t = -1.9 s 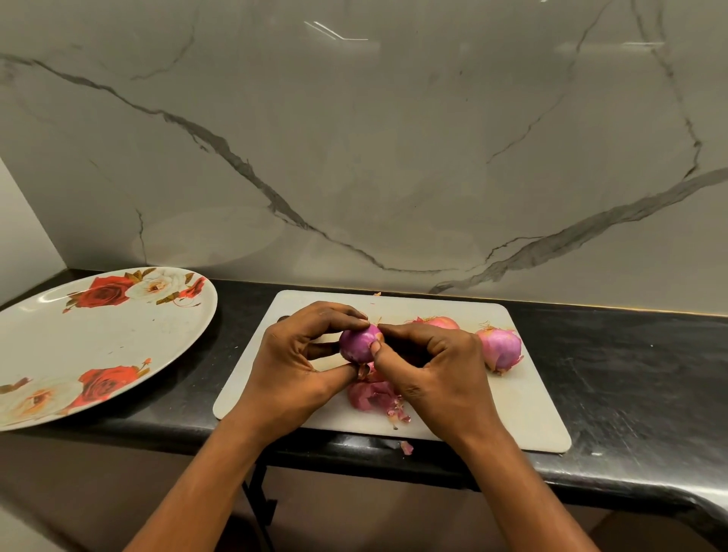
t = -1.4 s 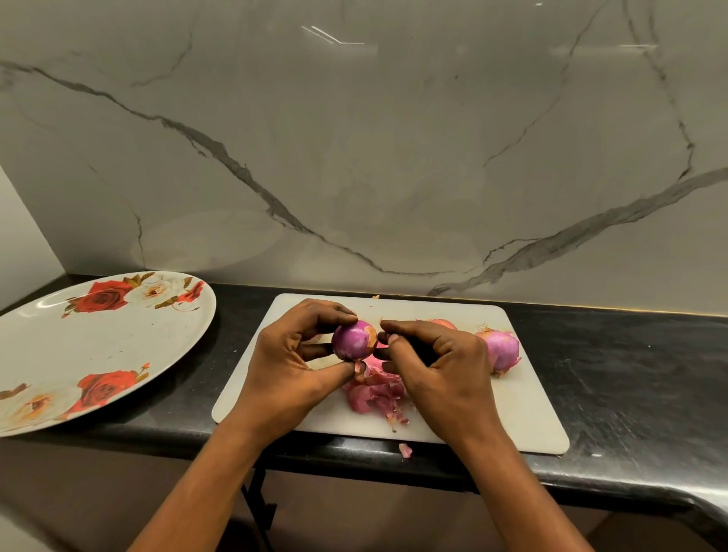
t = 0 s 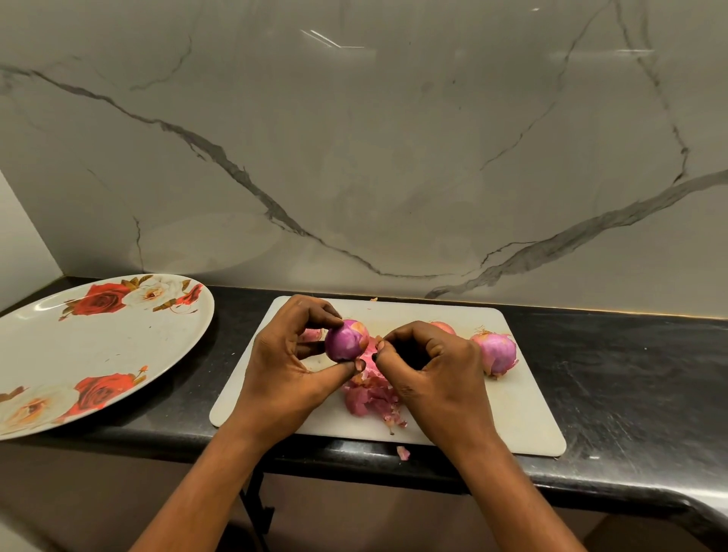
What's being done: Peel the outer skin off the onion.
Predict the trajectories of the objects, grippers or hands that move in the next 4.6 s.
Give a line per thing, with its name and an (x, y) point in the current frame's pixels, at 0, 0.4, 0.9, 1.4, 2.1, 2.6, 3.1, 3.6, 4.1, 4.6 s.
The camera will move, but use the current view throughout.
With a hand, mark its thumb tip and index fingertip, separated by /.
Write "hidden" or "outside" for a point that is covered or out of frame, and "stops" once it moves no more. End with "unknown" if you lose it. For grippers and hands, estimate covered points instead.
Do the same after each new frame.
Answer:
left hand: (362, 364)/(342, 323) (355, 363)/(350, 324) (356, 365)/(357, 333) (356, 367)/(360, 338) (351, 362)/(354, 335) (349, 367)/(355, 343) (359, 363)/(349, 330) (367, 363)/(346, 315) (362, 364)/(361, 317) (361, 365)/(356, 314)
right hand: (383, 348)/(381, 348) (391, 349)/(376, 333) (374, 347)/(372, 327) (374, 350)/(372, 332) (374, 350)/(372, 335) (378, 351)/(375, 349) (389, 344)/(387, 343) (390, 345)/(382, 325) stops

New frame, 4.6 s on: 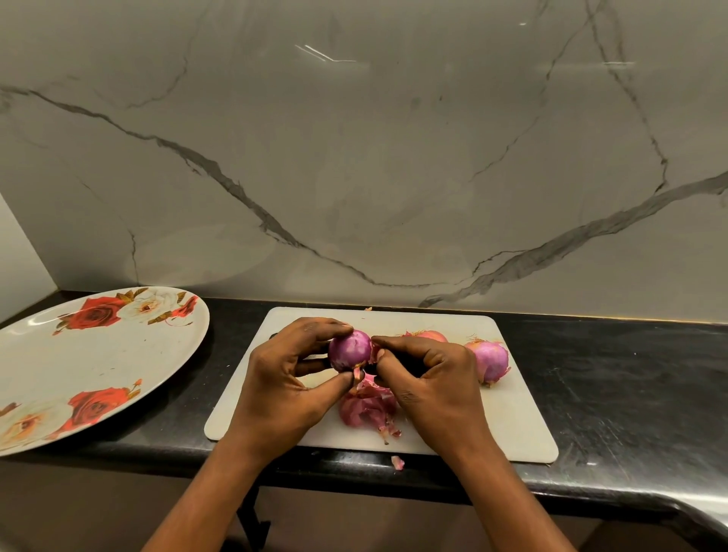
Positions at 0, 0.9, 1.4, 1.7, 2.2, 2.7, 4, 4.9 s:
small purple onion: (350, 351) (347, 341) (347, 340) (353, 345) (349, 343) (343, 341) (352, 347) (338, 337)
left hand: (355, 375)/(349, 324) (353, 361)/(343, 311) (348, 361)/(343, 315) (351, 367)/(349, 319) (349, 360)/(346, 317) (334, 349)/(339, 313) (344, 365)/(350, 320) (340, 362)/(336, 311)

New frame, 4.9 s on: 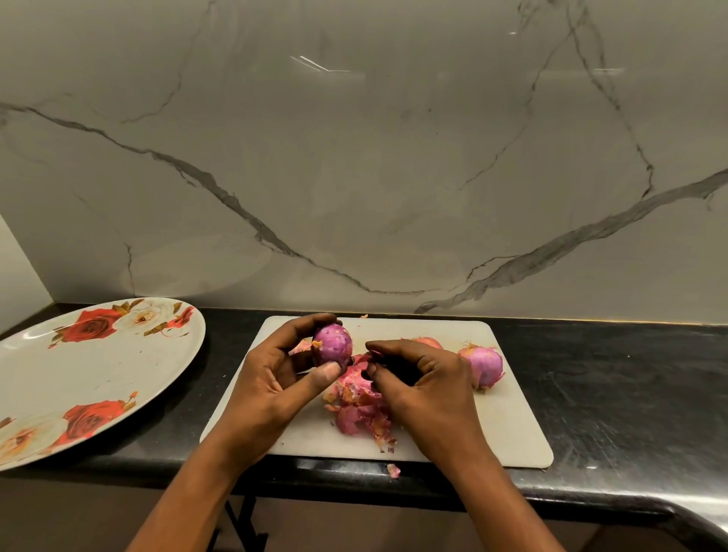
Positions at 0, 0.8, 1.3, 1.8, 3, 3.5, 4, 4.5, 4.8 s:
small purple onion: (332, 346) (344, 360) (325, 343) (330, 350) (338, 359) (334, 349) (335, 349) (336, 352) (326, 341)
left hand: (335, 371)/(331, 320) (348, 388)/(342, 336) (314, 347)/(324, 315) (315, 365)/(331, 324) (344, 391)/(340, 331) (335, 376)/(330, 319) (332, 371)/(332, 319) (332, 369)/(335, 325) (319, 355)/(324, 315)
right hand: (373, 369)/(369, 343) (368, 362)/(360, 361) (376, 361)/(372, 348) (370, 363)/(368, 343) (364, 368)/(359, 347) (376, 360)/(370, 355) (371, 363)/(371, 332) (372, 360)/(362, 348) (369, 364)/(363, 356)

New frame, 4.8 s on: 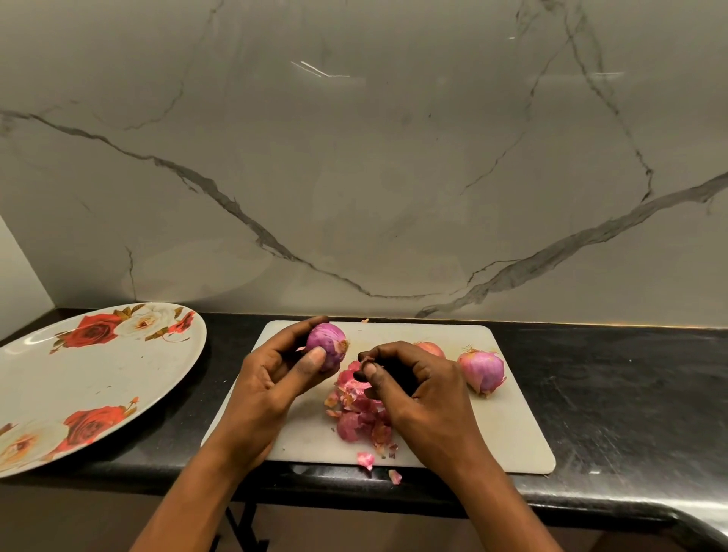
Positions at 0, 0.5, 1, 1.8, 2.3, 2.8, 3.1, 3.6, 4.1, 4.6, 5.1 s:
small purple onion: (326, 346) (340, 355) (342, 358) (344, 359) (344, 361) (343, 357) (342, 355) (339, 353) stops
left hand: (320, 360)/(325, 320) (338, 380)/(338, 330) (340, 383)/(339, 331) (340, 384)/(340, 333) (340, 384)/(341, 334) (338, 373)/(339, 332) (328, 364)/(342, 334) (329, 366)/(336, 330) stops

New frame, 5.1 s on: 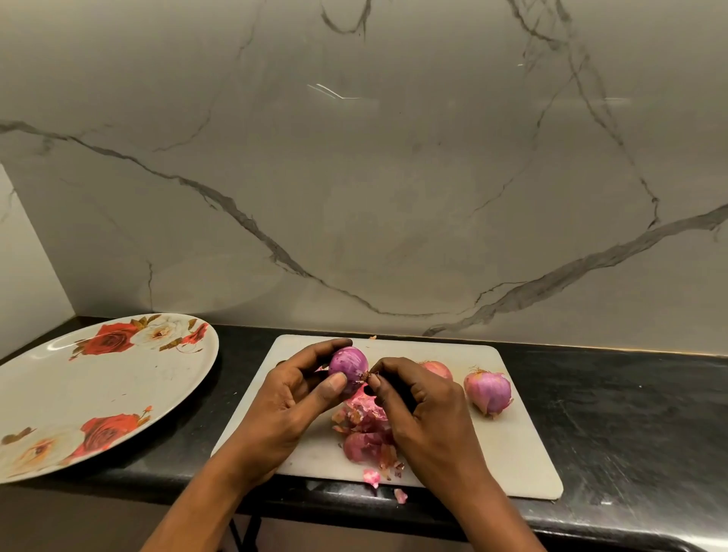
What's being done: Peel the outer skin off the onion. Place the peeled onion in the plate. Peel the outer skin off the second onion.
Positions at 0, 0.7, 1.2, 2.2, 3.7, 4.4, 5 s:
small purple onion: (348, 369) (338, 360) (285, 350) (137, 377) (75, 422) stops
large pink onion: (435, 372) (435, 372) (435, 372) (435, 372) (420, 384) (426, 344) (427, 350)
pile of pink onion peels: (365, 428) (365, 428) (365, 428) (365, 428) (375, 423) (378, 401) (372, 394)
left hand: (340, 385)/(346, 344) (342, 382)/(335, 331) (295, 374)/(278, 329) (134, 397)/(121, 351) (412, 466)/(398, 407) (407, 431)/(401, 391) (382, 457)/(385, 452)
right hand: (377, 379)/(369, 378) (377, 378)/(371, 359) (377, 394)/(364, 374) (376, 412)/(361, 389) (417, 397)/(411, 355) (421, 348)/(417, 328) (425, 357)/(417, 335)

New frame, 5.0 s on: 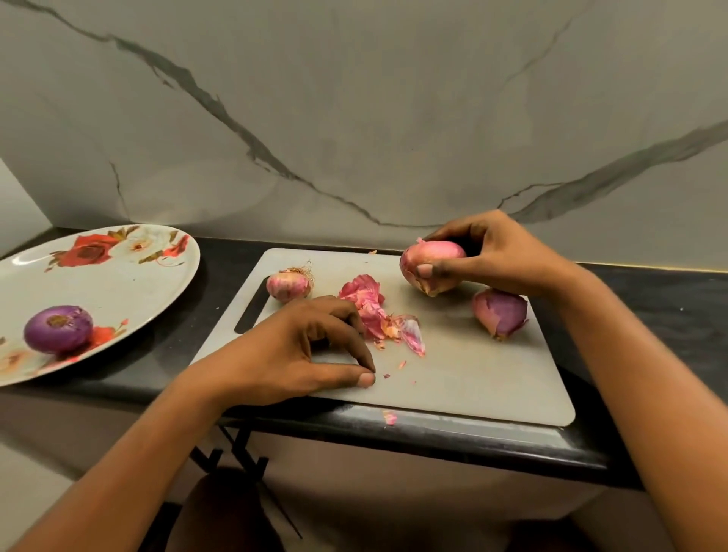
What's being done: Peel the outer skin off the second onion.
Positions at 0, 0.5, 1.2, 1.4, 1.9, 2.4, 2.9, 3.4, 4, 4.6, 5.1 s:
large pink onion: (432, 265) (427, 259) (416, 253) (415, 262) (422, 274) (437, 274) (434, 271) (425, 282) (431, 278) (435, 268) (425, 273)
left hand: (370, 377)/(374, 372) (399, 278)/(390, 254) (406, 279)/(412, 215) (403, 288)/(419, 227) (388, 235)/(401, 230) (370, 231)/(384, 227) (400, 256)/(412, 246) (395, 260)/(408, 253) (389, 247)/(401, 242) (406, 274)/(406, 256) (402, 258)/(405, 257)
right hand: (427, 270)/(421, 246) (424, 263)/(417, 240) (435, 225)/(415, 231) (427, 253)/(414, 244) (442, 287)/(423, 254) (453, 283)/(430, 248) (454, 293)/(428, 246) (450, 300)/(420, 251) (451, 307)/(418, 250) (439, 295)/(417, 243) (437, 301)/(409, 242)

